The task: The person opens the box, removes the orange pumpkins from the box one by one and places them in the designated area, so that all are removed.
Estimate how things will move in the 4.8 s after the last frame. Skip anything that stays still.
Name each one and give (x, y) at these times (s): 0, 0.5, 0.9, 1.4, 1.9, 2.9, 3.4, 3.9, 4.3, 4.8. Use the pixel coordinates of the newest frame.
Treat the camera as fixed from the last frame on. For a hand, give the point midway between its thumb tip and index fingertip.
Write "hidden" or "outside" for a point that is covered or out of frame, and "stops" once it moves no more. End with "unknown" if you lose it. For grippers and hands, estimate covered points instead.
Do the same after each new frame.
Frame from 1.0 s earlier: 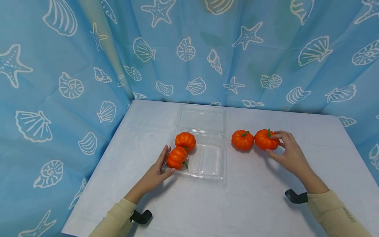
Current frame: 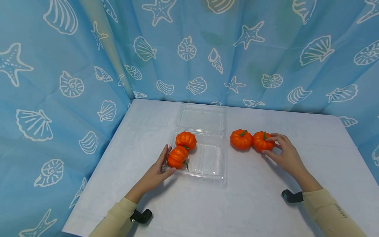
right hand: (265, 145) (266, 145) (265, 140) (253, 137) (239, 137) (215, 134) (203, 131) (192, 135) (188, 139) (188, 140)

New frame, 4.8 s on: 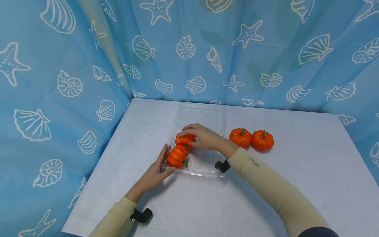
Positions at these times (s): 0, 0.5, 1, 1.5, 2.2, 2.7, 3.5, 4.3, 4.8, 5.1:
small orange pumpkin: (186, 140) (193, 144) (201, 149) (203, 151) (203, 151) (205, 148) (219, 144) (238, 148) (240, 155) (240, 155)
right hand: (188, 140) (196, 142) (203, 147) (205, 149) (205, 149) (207, 146) (224, 142) (244, 146) (247, 153) (247, 154)

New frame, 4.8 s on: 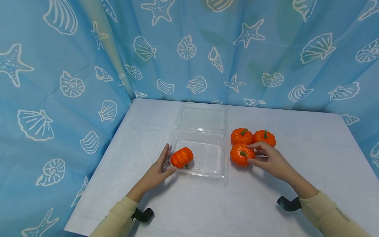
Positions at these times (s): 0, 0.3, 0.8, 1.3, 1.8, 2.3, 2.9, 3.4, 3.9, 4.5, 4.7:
small orange pumpkin: (182, 157) (182, 157) (182, 157) (182, 157) (182, 157) (182, 157) (182, 157) (182, 157) (181, 158) (190, 153) (196, 153)
right hand: (248, 153) (248, 154) (250, 153) (250, 151) (244, 143) (228, 139) (206, 135) (191, 144) (182, 156) (192, 153) (197, 150)

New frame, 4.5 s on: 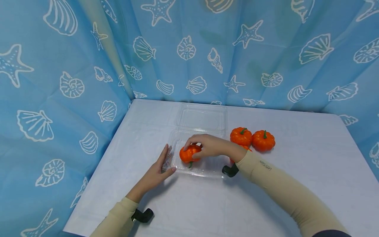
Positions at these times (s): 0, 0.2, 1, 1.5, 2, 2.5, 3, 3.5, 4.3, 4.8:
small orange pumpkin: (190, 153) (196, 153) (198, 154) (198, 154) (198, 155) (199, 153) (203, 151) (212, 146) (235, 139) (254, 141)
right hand: (192, 153) (197, 151) (200, 150) (200, 151) (201, 152) (202, 150) (207, 147) (217, 143) (242, 137) (261, 139)

